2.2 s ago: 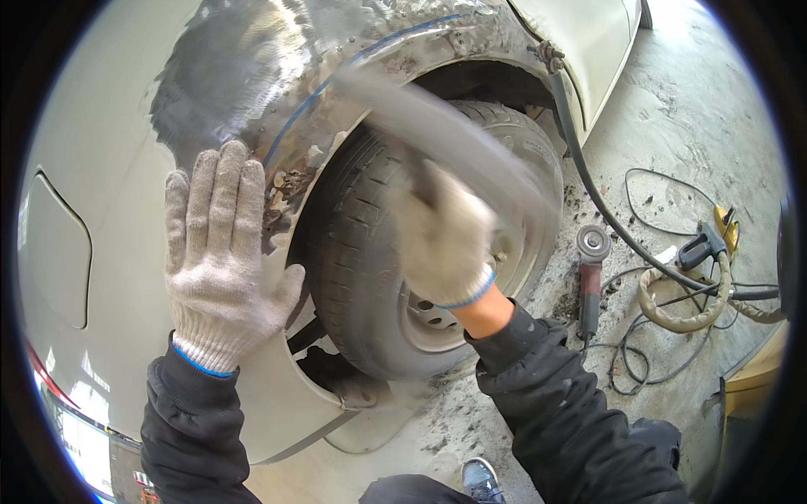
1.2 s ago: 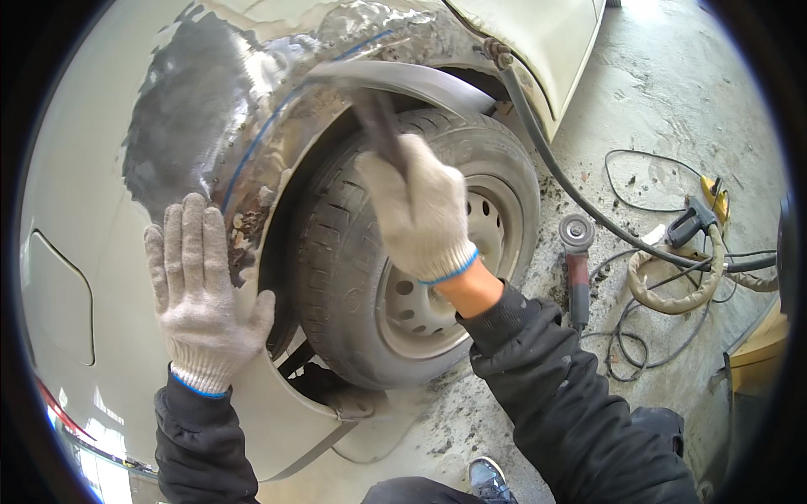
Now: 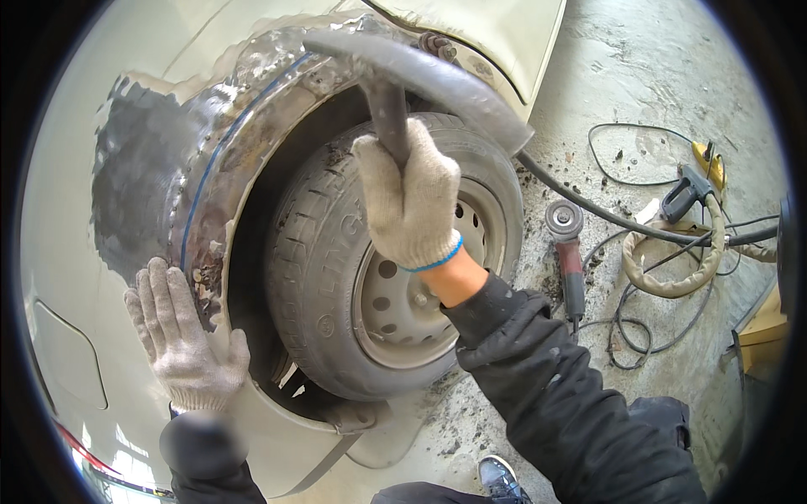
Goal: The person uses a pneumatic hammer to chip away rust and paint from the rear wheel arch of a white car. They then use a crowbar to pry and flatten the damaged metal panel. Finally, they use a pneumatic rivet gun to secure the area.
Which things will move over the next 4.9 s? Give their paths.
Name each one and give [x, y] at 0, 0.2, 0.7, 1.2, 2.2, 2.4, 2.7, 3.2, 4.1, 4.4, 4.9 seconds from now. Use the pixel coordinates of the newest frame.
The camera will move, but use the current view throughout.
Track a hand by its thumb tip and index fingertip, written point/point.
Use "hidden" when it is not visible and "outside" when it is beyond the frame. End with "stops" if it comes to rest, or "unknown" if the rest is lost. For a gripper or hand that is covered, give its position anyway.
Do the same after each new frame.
metal pick hammer: [388, 113] [377, 104] [516, 183] [484, 181] [408, 63] [407, 57] [410, 53] [418, 62] [509, 129] [441, 102] [408, 87]
left hand: [215, 332]/[168, 268] [221, 331]/[178, 269] [303, 178]/[307, 80] [318, 151]/[355, 62] [257, 169]/[277, 64] [257, 168]/[276, 64] [253, 166]/[277, 64] [249, 163]/[276, 63] [341, 113]/[367, 33] [253, 231]/[270, 129] [299, 175]/[321, 78]
right hand: [343, 143]/[368, 149] [352, 132]/[376, 142] [505, 192]/[486, 199] [476, 190]/[463, 195] [413, 96]/[411, 105] [413, 90]/[413, 105] [418, 85]/[413, 104] [411, 89]/[414, 106] [504, 143]/[479, 156] [443, 136]/[432, 145] [412, 118]/[403, 139]

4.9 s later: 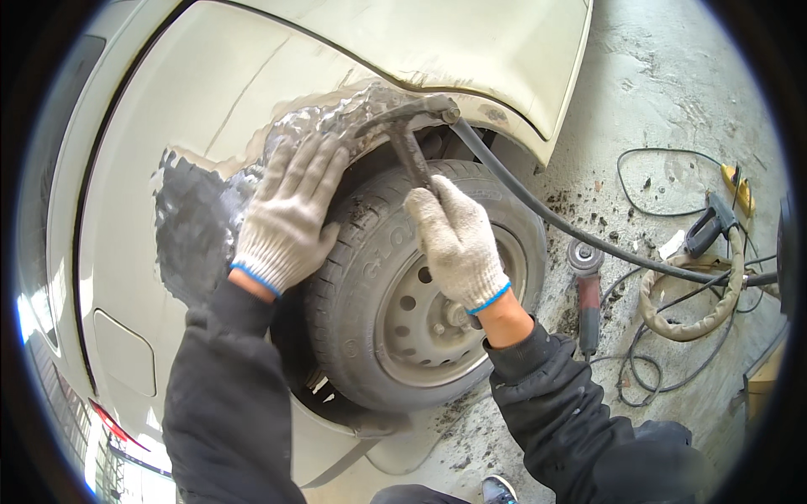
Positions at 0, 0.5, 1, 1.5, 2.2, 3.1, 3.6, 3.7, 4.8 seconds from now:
metal pick hammer: [412, 157] [373, 178] [362, 209] [381, 193] [356, 271] [367, 319] [322, 299] [335, 312] [481, 246]
left hand: [330, 225]/[341, 146] [282, 302]/[281, 225] [290, 295]/[284, 221] [288, 342]/[259, 282] [307, 372]/[269, 334] [321, 362]/[281, 328] [316, 348]/[274, 313] [316, 348]/[274, 313] [295, 295]/[254, 225]
right hand: [415, 189]/[411, 203] [371, 218]/[384, 230] [347, 241]/[363, 239] [386, 227]/[393, 236] [365, 304]/[377, 310] [362, 344]/[372, 345] [329, 328]/[339, 332] [320, 338]/[331, 335] [478, 264]/[465, 299]

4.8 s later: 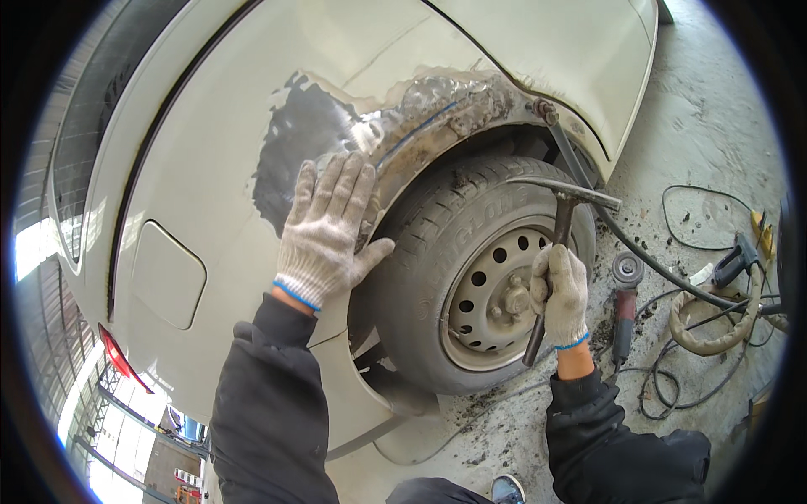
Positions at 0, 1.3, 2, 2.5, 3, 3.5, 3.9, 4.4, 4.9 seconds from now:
metal pick hammer: [562, 229] [596, 123] [535, 121] [517, 123] [522, 127] [512, 122] [519, 119] [531, 117] [571, 112]
left hand: [380, 248]/[362, 169] [419, 151]/[414, 75] [412, 165]/[428, 86] [411, 161]/[415, 85] [417, 174]/[430, 100] [337, 230]/[326, 149] [339, 229]/[321, 148] [381, 187]/[369, 106] [474, 123]/[466, 55]
right hand: [558, 244]/[541, 275] [588, 154]/[567, 166] [545, 217]/[535, 217] [540, 201]/[527, 211] [546, 205]/[531, 223] [532, 201]/[523, 216] [531, 207]/[527, 216] [554, 193]/[537, 222] [579, 190]/[560, 216]

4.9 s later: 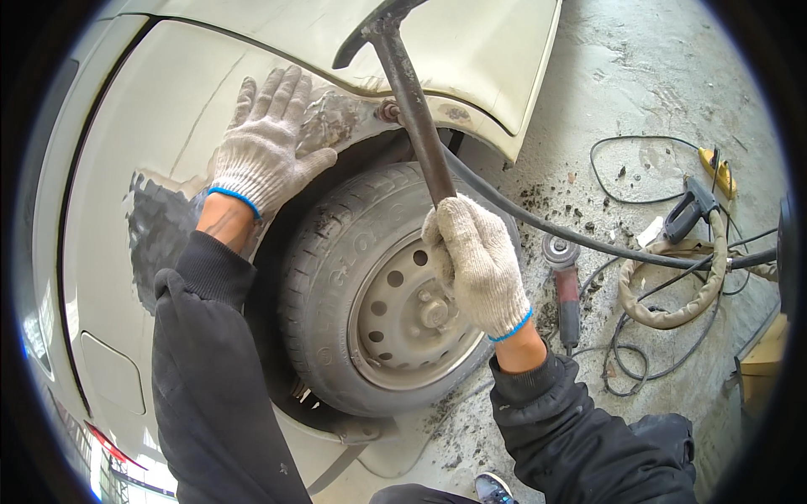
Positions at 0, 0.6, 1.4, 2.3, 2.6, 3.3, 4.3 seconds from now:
metal pick hammer: [414, 111] [402, 128] [537, 166] [496, 198] [408, 167] [370, 170] [386, 148]
left hand: [328, 148]/[303, 75] [317, 150]/[299, 77] [345, 167]/[322, 93] [280, 278]/[270, 200] [313, 209]/[311, 135] [311, 210]/[308, 135] [263, 281]/[256, 213]
right hand: [439, 208]/[426, 242] [423, 202]/[419, 218] [524, 232]/[484, 257] [454, 252]/[446, 260] [416, 223]/[412, 245] [382, 219]/[386, 233] [399, 195]/[396, 223]

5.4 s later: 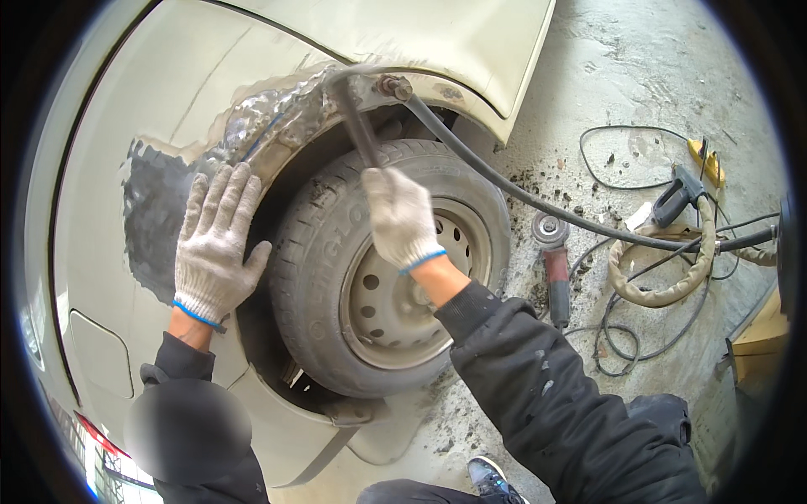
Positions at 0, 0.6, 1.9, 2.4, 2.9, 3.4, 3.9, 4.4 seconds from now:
metal pick hammer: [358, 129] [506, 185] [535, 212] [527, 212] [519, 206] [495, 201] [495, 200] [456, 224]
left hand: [253, 245]/[254, 177] [269, 227]/[268, 151] [280, 379]/[236, 351] [223, 373]/[168, 342] [231, 237]/[191, 171] [221, 307]/[173, 247] [242, 336]/[188, 286] [238, 277]/[187, 216]
right hand: [374, 157]/[375, 179] [493, 226]/[465, 255] [534, 235]/[513, 258] [523, 247]/[501, 269] [515, 244]/[493, 264] [498, 241]/[473, 261] [492, 246]/[479, 259] [438, 282]/[438, 281]

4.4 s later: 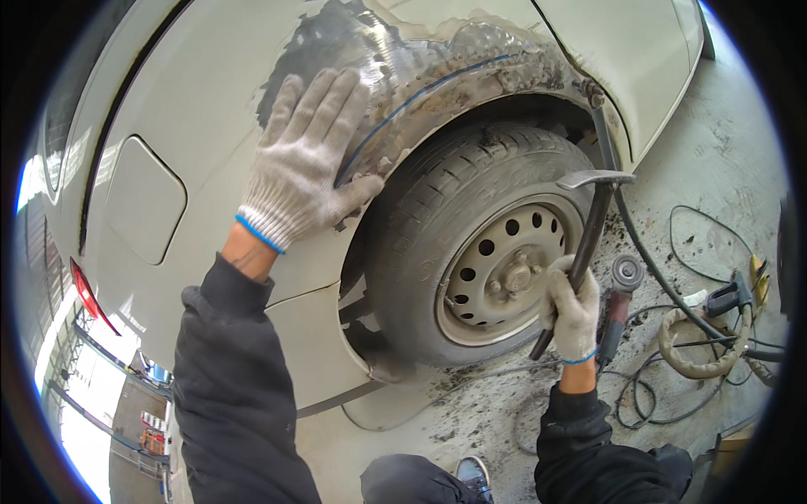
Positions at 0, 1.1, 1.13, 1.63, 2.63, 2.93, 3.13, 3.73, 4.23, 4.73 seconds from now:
metal pick hammer: [593, 229] [591, 250] [589, 254] [621, 242] [615, 244] [588, 319] [556, 365] [514, 412] [599, 396] [627, 400]
left hand: [373, 182]/[357, 90] [282, 257]/[231, 197] [281, 226]/[232, 163] [443, 59]/outside [573, 167]/[567, 110] [568, 255]/[565, 238] [562, 239]/[562, 229] [548, 236]/[550, 230] [581, 212]/[584, 207] [578, 234]/[580, 228]
right hand: [558, 272]/[555, 272] [595, 291]/[550, 283] [595, 291]/[550, 283] [620, 279]/[569, 269] [598, 264]/[593, 264] [577, 338]/[580, 336] [548, 387]/[553, 384] [523, 425]/[527, 422] [606, 411]/[606, 406] [630, 402]/[631, 393]

